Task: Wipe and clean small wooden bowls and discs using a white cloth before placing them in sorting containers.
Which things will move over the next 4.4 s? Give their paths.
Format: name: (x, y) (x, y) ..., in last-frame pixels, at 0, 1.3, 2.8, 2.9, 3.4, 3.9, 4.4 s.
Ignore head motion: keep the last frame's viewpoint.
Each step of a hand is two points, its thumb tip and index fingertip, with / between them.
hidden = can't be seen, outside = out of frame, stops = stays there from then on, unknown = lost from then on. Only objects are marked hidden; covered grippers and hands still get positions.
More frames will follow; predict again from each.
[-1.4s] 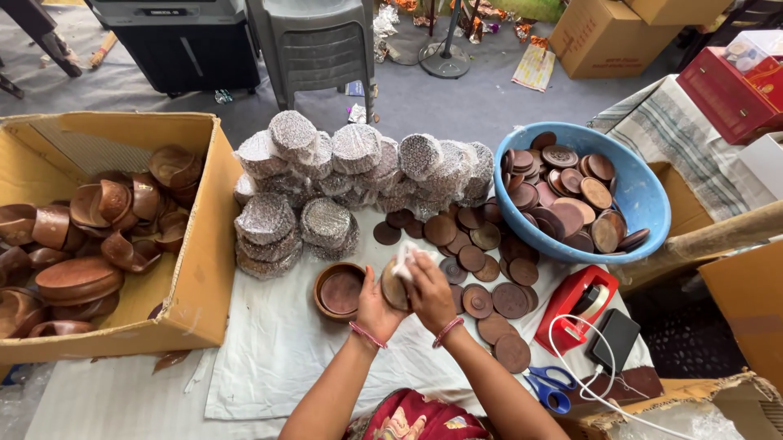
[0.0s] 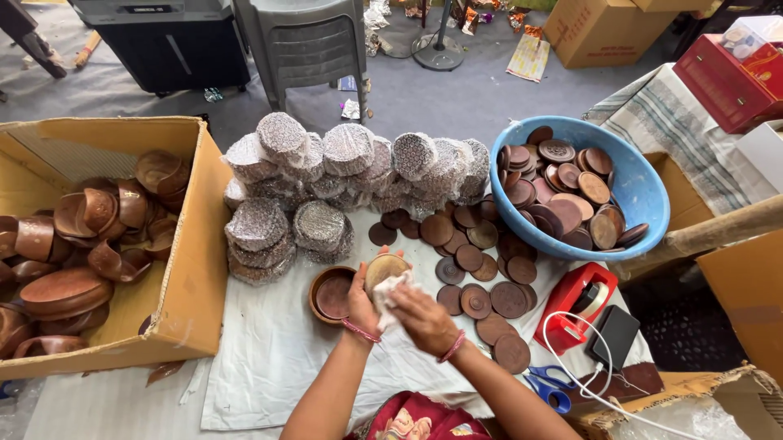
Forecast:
white cloth: (388, 297) (404, 253) (385, 294) (401, 268) (387, 292) (564, 218) (583, 210)
olive-brown wooden disc: (385, 276) (389, 280) (390, 274) (386, 285) (391, 271) (358, 284) hidden
left hand: (362, 262)/(387, 247) (368, 259)/(397, 251) (356, 259)/(394, 248) (359, 261)/(395, 248) (367, 263)/(392, 248) (374, 295)/(364, 266) (372, 291)/(361, 263)
right hand: (399, 315)/(387, 304) (408, 280)/(399, 259) (387, 324)/(384, 307) (401, 291)/(404, 270) (398, 319)/(388, 303) (584, 200)/(583, 214) (568, 208)/(596, 211)

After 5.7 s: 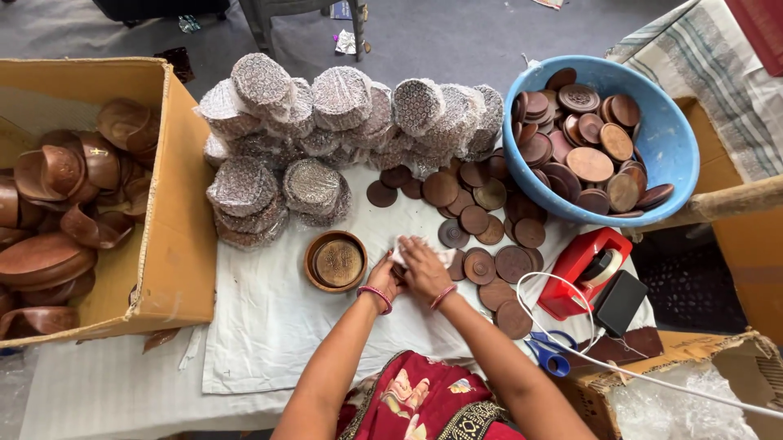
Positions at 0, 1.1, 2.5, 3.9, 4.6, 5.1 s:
white cloth: (404, 255) (409, 257) (429, 255) (435, 223) (416, 230) (385, 263)
reddish-brown wooden disc: (401, 268) (407, 258) (410, 261) (415, 250) (399, 255) (387, 238)
left hand: (390, 252)/(400, 250) (384, 249)/(400, 248) (396, 247)/(401, 244) (416, 239)/(420, 227) (383, 228)/(416, 216) (359, 224)/(389, 215)
right hand: (411, 270)/(403, 247) (407, 276)/(395, 258) (433, 269)/(425, 254) (432, 231)/(425, 239) (405, 263)/(418, 218) (380, 312)/(380, 259)

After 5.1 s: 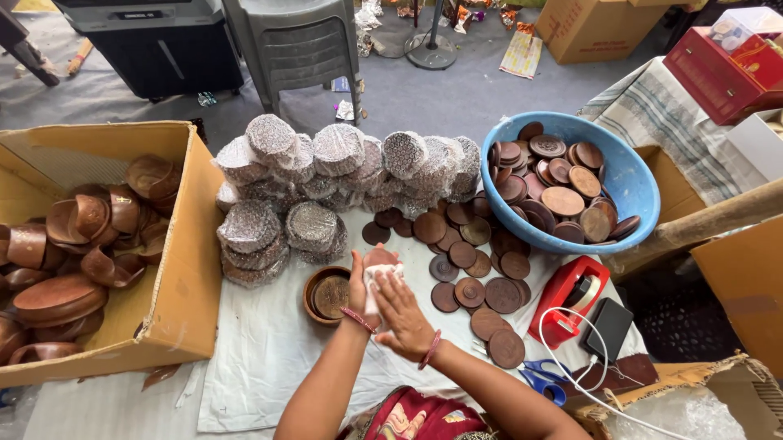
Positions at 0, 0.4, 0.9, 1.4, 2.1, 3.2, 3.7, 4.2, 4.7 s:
white cloth: (378, 288) (375, 291) (410, 267) (405, 262) (447, 257) (603, 235) (501, 277) (398, 292) (394, 294)
reddish-brown wooden disc: (380, 268) (380, 262) (390, 289) (385, 284) (335, 293) (327, 302) stops
light brown carved wooden disc: (562, 200) (562, 200) (562, 200) (562, 200) (562, 200) (562, 200) (472, 263) (395, 298) (409, 295)
left hand: (355, 254)/(383, 247) (347, 247)/(379, 234) (379, 264)/(386, 258) (360, 259)/(391, 251) (335, 293)/(323, 267) (390, 321)/(382, 262) (410, 318)/(396, 274) (385, 282)/(403, 287) (385, 287)/(400, 286)
right hand: (375, 334)/(374, 285) (374, 344)/(370, 294) (400, 274)/(396, 271) (396, 293)/(399, 265) (455, 270)/(455, 256) (560, 221)/(557, 216) (500, 268)/(495, 262) (400, 304)/(399, 275) (397, 307)/(389, 288)

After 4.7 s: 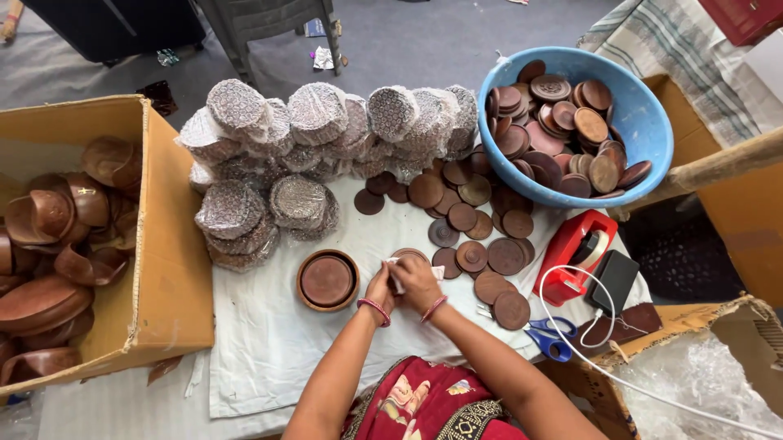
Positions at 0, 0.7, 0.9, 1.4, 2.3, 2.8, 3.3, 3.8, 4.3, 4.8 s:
white cloth: (394, 269) (398, 281) (407, 272) (406, 265) (392, 277) (416, 274) (401, 274) (417, 265) (419, 265) (424, 273)
right hand: (398, 281)/(388, 263) (403, 287)/(393, 280) (414, 275)/(403, 265) (414, 271)/(403, 257) (396, 282)/(392, 277) (421, 280)/(416, 280) (405, 274)/(397, 267) (423, 262)/(417, 252) (422, 279)/(417, 271) (425, 279)/(420, 277)

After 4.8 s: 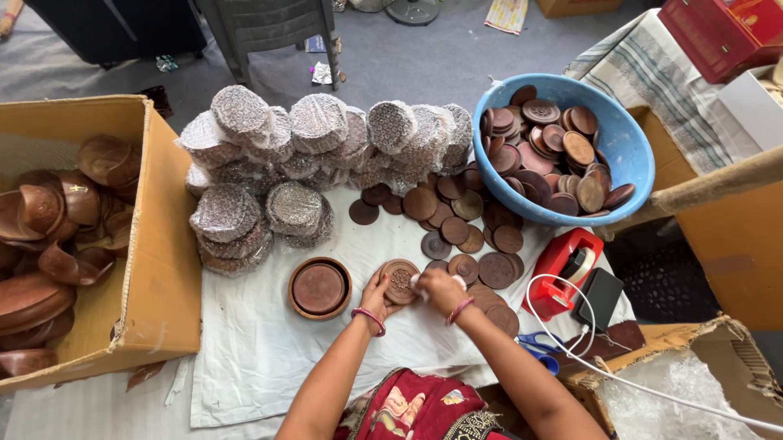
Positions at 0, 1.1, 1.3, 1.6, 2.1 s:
white cloth: (418, 284) (404, 265) (382, 291) (385, 295) (400, 277)
left hand: (386, 271)/(388, 261) (374, 264)/(393, 258) (365, 265)/(386, 260) (367, 271)/(392, 266) (369, 272)/(394, 269)
right hand: (419, 290)/(415, 287) (408, 260)/(411, 242) (398, 309)/(374, 285) (399, 310)/(382, 289) (405, 286)/(398, 264)

